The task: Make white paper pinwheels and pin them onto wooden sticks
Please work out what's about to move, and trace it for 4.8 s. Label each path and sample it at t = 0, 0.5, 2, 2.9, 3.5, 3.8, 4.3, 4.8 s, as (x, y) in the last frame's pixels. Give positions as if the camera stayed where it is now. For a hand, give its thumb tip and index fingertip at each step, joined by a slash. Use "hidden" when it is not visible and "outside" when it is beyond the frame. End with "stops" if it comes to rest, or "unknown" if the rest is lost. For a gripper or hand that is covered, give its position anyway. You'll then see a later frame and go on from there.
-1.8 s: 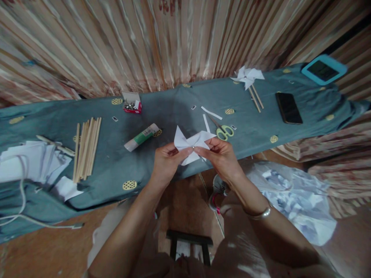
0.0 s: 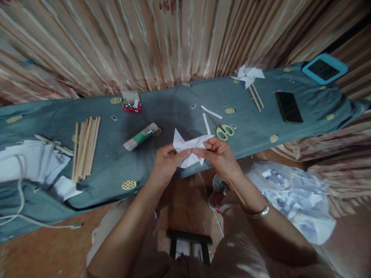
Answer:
white paper pinwheel: (192, 148) (189, 148) (194, 145) (189, 165) (199, 154) stops
wooden stick: hidden hidden (96, 137) (184, 169) (185, 173) (184, 175) stops
left hand: (195, 152)/(189, 152) (193, 150)/(188, 148) (97, 140)/(96, 136) (188, 171)/(184, 172) (193, 170)/(187, 172) (194, 170)/(188, 173) (194, 171)/(186, 173) (193, 173)/(185, 177)
right hand: (192, 150)/(205, 152) (190, 151)/(196, 148) (196, 146)/(198, 141) (200, 167)/(201, 158) (211, 161)/(208, 146) stops

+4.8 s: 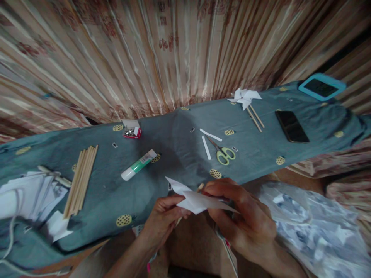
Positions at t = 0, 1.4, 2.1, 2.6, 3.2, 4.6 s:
white paper pinwheel: (197, 199) (181, 186) (178, 188) (182, 189) stops
wooden stick: (181, 215) (177, 237) (180, 235) (185, 236) (185, 234) (188, 235)
left hand: (192, 212)/(185, 215) (184, 223)/(181, 212) (184, 220)/(181, 218) (189, 220)/(184, 217) stops
right hand: (212, 206)/(206, 193) (182, 189)/(184, 179) (180, 190)/(181, 186) (181, 190)/(185, 186) (183, 188)/(185, 181) (183, 189)/(185, 185)

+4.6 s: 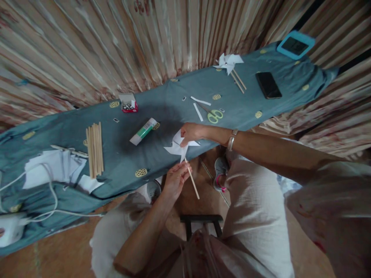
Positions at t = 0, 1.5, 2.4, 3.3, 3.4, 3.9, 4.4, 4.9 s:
white paper pinwheel: (181, 145) (164, 102) (181, 104) (178, 103) (178, 103) (180, 104) (187, 106) (184, 105)
wooden stick: (190, 173) (177, 131) (182, 133) stops
left hand: (191, 164)/(186, 164) (179, 125)/(177, 127) (187, 130)/(183, 131) stops
right hand: (181, 146)/(183, 143) (174, 134)/(178, 142) (192, 101)/(193, 109) (184, 114)/(189, 123) (184, 114)/(189, 123) (187, 111)/(187, 121) (198, 101)/(198, 106) (195, 105)/(196, 109)

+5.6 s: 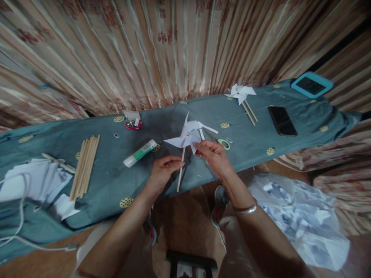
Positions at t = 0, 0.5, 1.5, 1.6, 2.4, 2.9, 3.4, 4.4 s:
right hand: (194, 145)/(197, 152) (190, 147)/(193, 154) (207, 136)/(206, 137) (208, 136)/(206, 139) (200, 143)/(200, 148) (192, 149)/(194, 156) (189, 150)/(191, 158) (207, 138)/(207, 141)

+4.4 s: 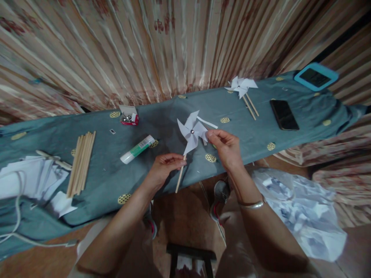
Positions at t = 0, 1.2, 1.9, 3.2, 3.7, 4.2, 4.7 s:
white paper pinwheel: (192, 131) (188, 128) (187, 128) (187, 126) stops
right hand: (206, 133)/(206, 136) (196, 141)/(200, 147) (188, 145)/(192, 151) (202, 135)/(202, 138) (198, 139)/(199, 142) (193, 142)/(195, 147) (187, 145)/(191, 150)

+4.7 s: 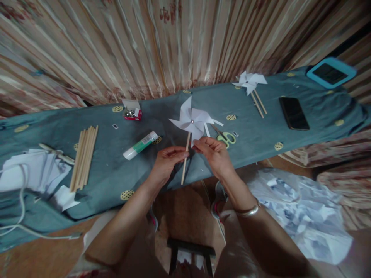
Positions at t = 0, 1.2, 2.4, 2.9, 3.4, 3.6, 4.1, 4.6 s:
white paper pinwheel: (192, 121) (168, 111) (248, 77) (246, 80) (244, 82) stops
wooden stick: (187, 154) (173, 147) (255, 98) (252, 100) (249, 102) (248, 107) stops
left hand: (192, 154)/(187, 151) (181, 146)/(177, 144) (176, 154)/(174, 150) (177, 155)/(175, 151) (176, 157)/(175, 152) (175, 159)/(174, 154) unknown
right hand: (192, 142)/(196, 148) (175, 160)/(180, 160) (252, 107)/(259, 108) unknown

